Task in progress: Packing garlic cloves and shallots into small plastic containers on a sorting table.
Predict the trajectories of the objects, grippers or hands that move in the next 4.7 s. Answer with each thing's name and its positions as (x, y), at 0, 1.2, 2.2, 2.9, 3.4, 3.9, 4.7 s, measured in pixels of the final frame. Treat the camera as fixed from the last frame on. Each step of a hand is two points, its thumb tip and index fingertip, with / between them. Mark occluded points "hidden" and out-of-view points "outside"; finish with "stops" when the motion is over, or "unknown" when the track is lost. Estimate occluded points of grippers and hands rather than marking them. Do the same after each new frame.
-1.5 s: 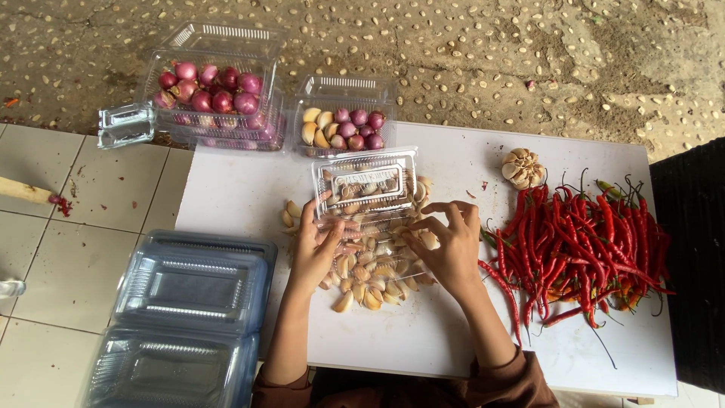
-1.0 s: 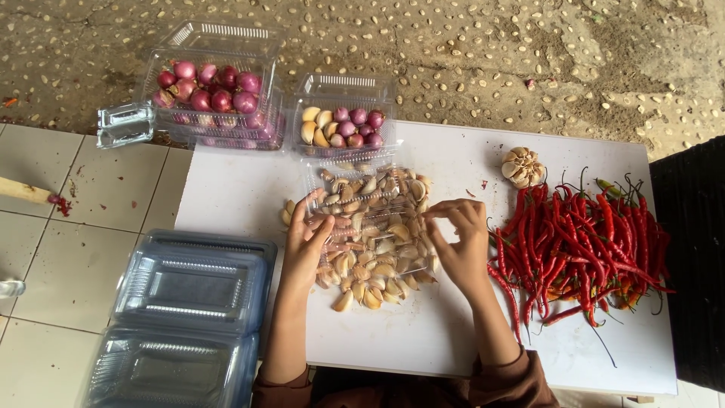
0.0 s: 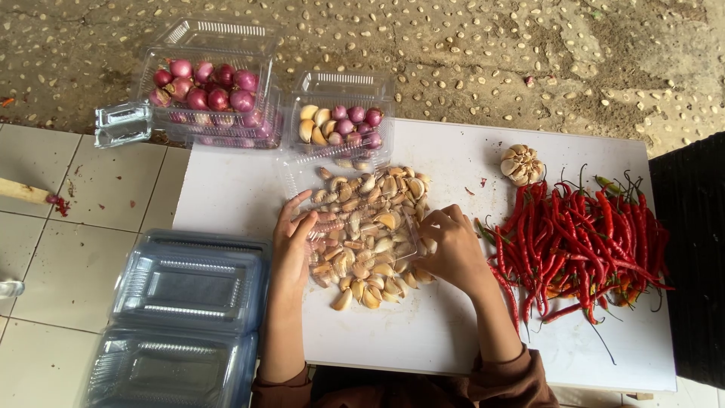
small clear plastic clamshell container: (353, 213) (354, 213) (357, 214) (362, 217) (363, 218) (364, 218) (367, 221)
orange-tinted garlic clove: (387, 220) (389, 221) (390, 223) (396, 228) (398, 229) (398, 233) (402, 234)
pale cream garlic clove: hidden (435, 238) (431, 243) (443, 214) (402, 252) (397, 257) (400, 262)
left hand: (314, 212)/(307, 191) (322, 214)/(316, 192) (332, 211)/(322, 186) (334, 216)/(327, 191) (342, 217)/(334, 191) (341, 220)/(334, 194) (337, 219)/(337, 198)
right hand: (420, 262)/(424, 244) (424, 255)/(418, 234) (418, 262)/(419, 239) (436, 222)/(442, 208) (401, 261)/(398, 247) (398, 262)/(396, 254) (403, 248)/(413, 213)

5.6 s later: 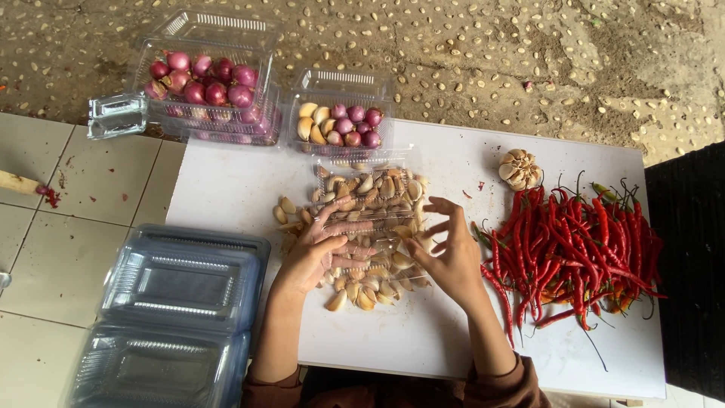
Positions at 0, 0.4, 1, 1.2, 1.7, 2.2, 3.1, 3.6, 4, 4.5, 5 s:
small clear plastic clamshell container: (367, 219) (367, 221) (369, 222) (369, 222) (368, 221) (362, 219) (344, 217) (345, 216) (348, 216) (352, 216) (355, 217)
orange-tinted garlic clove: (402, 231) (403, 236) (403, 236) (404, 236) (403, 236) (395, 231) (379, 231) (381, 232) (382, 232) (386, 232) (389, 232)
pale cream garlic clove: (401, 261) (401, 265) (402, 267) (402, 267) (401, 266) (394, 261) (379, 260) (380, 260) stops
yellowish garlic clove: hidden hidden hidden hidden hidden hidden hidden (411, 193) (415, 209) (428, 227) (390, 249)
left hand: (350, 239)/(349, 200) (349, 240)/(353, 200) (351, 241)/(356, 201) (351, 241)/(356, 200) (351, 241)/(354, 200) (335, 235)/(339, 197) (310, 231)/(321, 197) (311, 230)/(324, 197) (311, 230)/(324, 195) (321, 231)/(331, 196) (328, 238)/(337, 199)
right hand: (405, 243)/(433, 202) (405, 248)/(417, 232) (410, 248)/(416, 235) (413, 243)/(419, 234) (407, 248)/(418, 231) (435, 224)/(433, 215) (413, 188)/(406, 181) (410, 198)/(406, 194) (409, 223)/(415, 206) (418, 236)/(425, 214) (386, 258)/(390, 242)

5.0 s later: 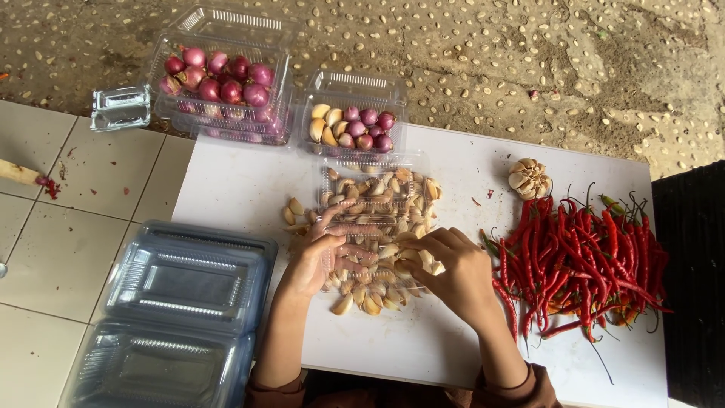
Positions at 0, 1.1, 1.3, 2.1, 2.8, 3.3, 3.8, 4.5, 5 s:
pale cream garlic clove: (401, 267) (401, 268) (401, 268) (404, 267) (404, 266) (403, 264) (394, 254) stops
yellowish garlic clove: (408, 255) (407, 255) (404, 255) (405, 249) (407, 250) (407, 251) (398, 241) stops
left hand: (345, 241)/(354, 202) (339, 240)/(349, 198) (340, 240)/(350, 199) (340, 240)/(350, 198) (336, 236)/(365, 201) (333, 233)/(363, 200) (318, 225)/(349, 195) stops
right hand: (403, 264)/(408, 248) (404, 265)/(431, 206) (402, 270)/(421, 210) (409, 263)/(405, 223) (407, 262)/(400, 243) (419, 254)/(408, 236) (438, 271)/(430, 255) (423, 299)/(428, 276) (432, 297)/(427, 283)

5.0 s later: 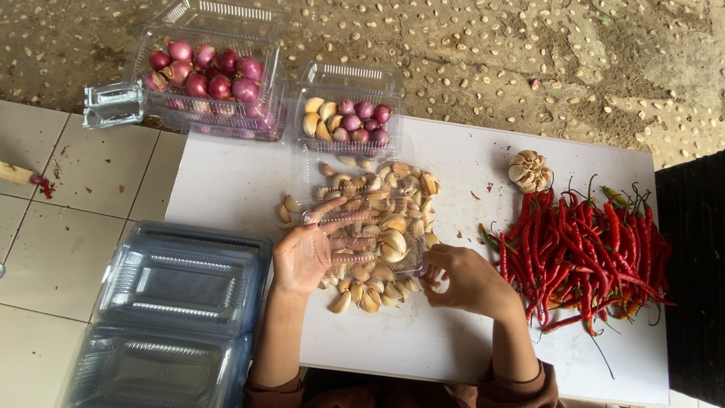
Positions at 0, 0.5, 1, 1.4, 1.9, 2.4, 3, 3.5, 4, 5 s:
small clear plastic clamshell container: (358, 214) (367, 217) (381, 228) (388, 232) (389, 236) (389, 236) (387, 235) (385, 232) (381, 229) (378, 226)
orange-tinted garlic clove: (394, 224) (401, 230) (414, 245) hidden hidden hidden hidden hidden (412, 246) (410, 243)
pale cream garlic clove: (391, 254) (396, 259) (406, 275) hidden hidden hidden (409, 288) (408, 284) (406, 279) (403, 273)
yellowish garlic clove: (394, 240) (400, 245) (410, 261) hidden hidden hidden hidden (412, 273) (410, 265) (408, 260)
tan garlic clove: (429, 279) (460, 268) (423, 263) (396, 275) (392, 281) (392, 285) (394, 280) (393, 273) (390, 267) (387, 264)
left hand: (315, 223)/(345, 194) (327, 226)/(353, 200) (348, 235)/(373, 213) (363, 236)/(370, 240) (355, 240)/(373, 217) (351, 242)/(376, 219) (354, 241)/(372, 220) (346, 240)/(373, 217) (350, 233)/(365, 211) (346, 228)/(364, 206)
right hand: (429, 294)/(424, 281) (457, 287)/(451, 260) (408, 283)/(411, 251) (388, 278)/(387, 269) (390, 277)/(391, 277) (389, 275)/(392, 277) (401, 272)/(400, 270) (412, 264)/(406, 261) (411, 269)/(410, 264) (415, 265)/(418, 259)

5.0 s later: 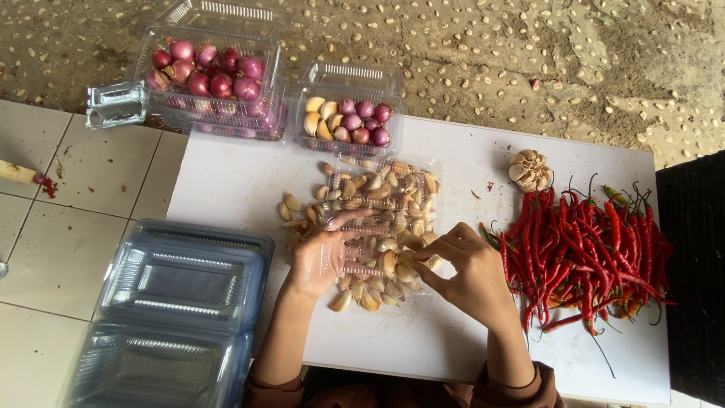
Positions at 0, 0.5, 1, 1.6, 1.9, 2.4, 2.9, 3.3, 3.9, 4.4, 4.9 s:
left hand: (347, 226)/(365, 205) (352, 234)/(369, 209) (355, 235)/(364, 210) (356, 233)/(364, 210) (357, 234)/(363, 210) (353, 234)/(364, 210) (352, 232)/(361, 211) (351, 234)/(362, 210) (348, 231)/(360, 208) (335, 231)/(360, 203) (331, 221)/(356, 201)
right hand: (416, 264)/(419, 258) (393, 282)/(395, 253) (393, 275)/(397, 250) (389, 270)/(398, 249) (388, 268)/(401, 248) (390, 272)/(398, 247) (388, 282)/(390, 259) (389, 287)/(387, 266) (406, 275)/(393, 267) (446, 252)/(431, 242) (437, 244)/(442, 234)

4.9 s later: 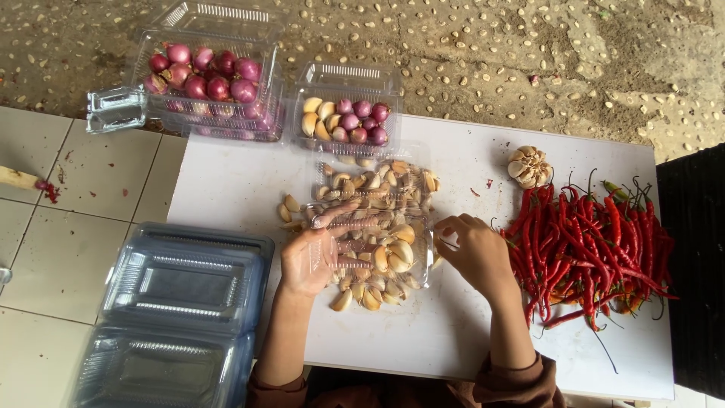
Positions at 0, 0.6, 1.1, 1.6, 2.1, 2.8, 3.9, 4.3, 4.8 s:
small clear plastic clamshell container: (372, 218) (373, 218) (384, 228) (390, 232) stops
orange-tinted garlic clove: (404, 233) (406, 236) (416, 252) hidden hidden hidden hidden hidden hidden
pale cream garlic clove: (398, 263) (399, 265) (406, 279) (407, 286) (408, 288) stops
yellowish garlic clove: (403, 250) (405, 252) (412, 268) (414, 277) (416, 279) hidden hidden hidden hidden
tan garlic clove: (381, 258) (382, 260) (391, 273) (394, 279) (394, 281) stops
slender beige garlic clove: (438, 243) (439, 238) (434, 234) (401, 251) (401, 253) (400, 262) stops
left hand: (328, 220)/(352, 200) (333, 220)/(351, 200) (344, 236)/(374, 212) (359, 239)/(370, 220) (358, 240)/(367, 221) (362, 238)/(372, 221) (359, 241)/(370, 221) (359, 239)/(370, 219) (364, 242)/(379, 221)
right hand: (435, 242)/(440, 232) (439, 240)/(437, 233) (440, 240)/(437, 226) (405, 254)/(397, 253) (407, 252)/(401, 249) (400, 261)/(397, 256) (402, 276)/(399, 258) (407, 269)/(396, 254) (411, 273)/(399, 262)

